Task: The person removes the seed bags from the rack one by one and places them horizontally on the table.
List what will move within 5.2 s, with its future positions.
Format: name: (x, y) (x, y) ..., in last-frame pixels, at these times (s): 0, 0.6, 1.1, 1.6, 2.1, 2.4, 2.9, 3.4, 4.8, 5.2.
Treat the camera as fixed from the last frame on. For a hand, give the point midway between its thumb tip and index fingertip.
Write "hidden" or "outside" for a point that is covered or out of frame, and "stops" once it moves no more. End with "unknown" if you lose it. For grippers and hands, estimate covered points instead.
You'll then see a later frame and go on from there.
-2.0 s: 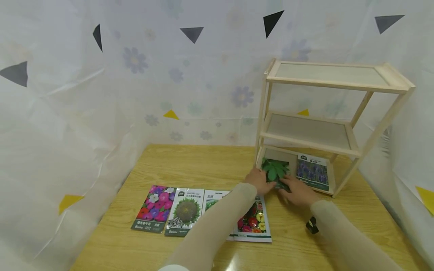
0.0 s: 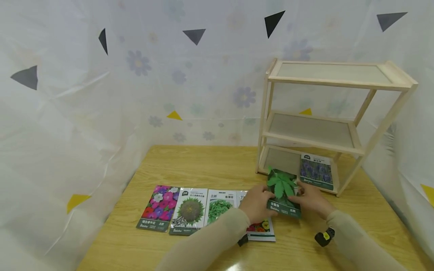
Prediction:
green leaf seed packet: (283, 193) (289, 205) (293, 218) (295, 219) (295, 220) (292, 213) stops
purple lavender seed packet: (316, 171) (316, 171) (316, 171) (316, 171) (316, 171) (316, 171) (316, 171) (316, 171) (310, 168) (307, 170)
left hand: (279, 205) (286, 220) (287, 231) (286, 235) (286, 237) (286, 237) (285, 235) (299, 207) (309, 192) (305, 193)
right hand: (294, 189) (298, 197) (299, 209) (297, 212) (296, 213) (296, 213) (298, 212) (310, 185) (314, 170) (310, 172)

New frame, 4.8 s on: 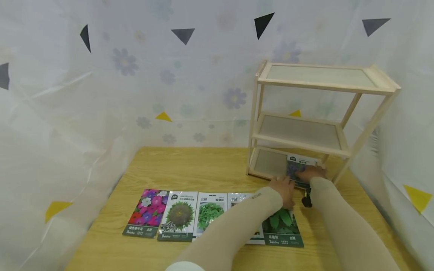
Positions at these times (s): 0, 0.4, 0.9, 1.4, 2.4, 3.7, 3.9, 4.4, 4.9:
purple lavender seed packet: (300, 169) (296, 171) (295, 172) (294, 172) (295, 181) (308, 200) (311, 206) (317, 218) (317, 221)
left hand: (298, 194) (294, 194) (292, 196) (289, 184) (286, 185) (306, 214) (309, 221) (316, 236) (319, 242)
right hand: (303, 171) (299, 173) (304, 171) (312, 169) (309, 173) (316, 192) (317, 197) (323, 209) (320, 214)

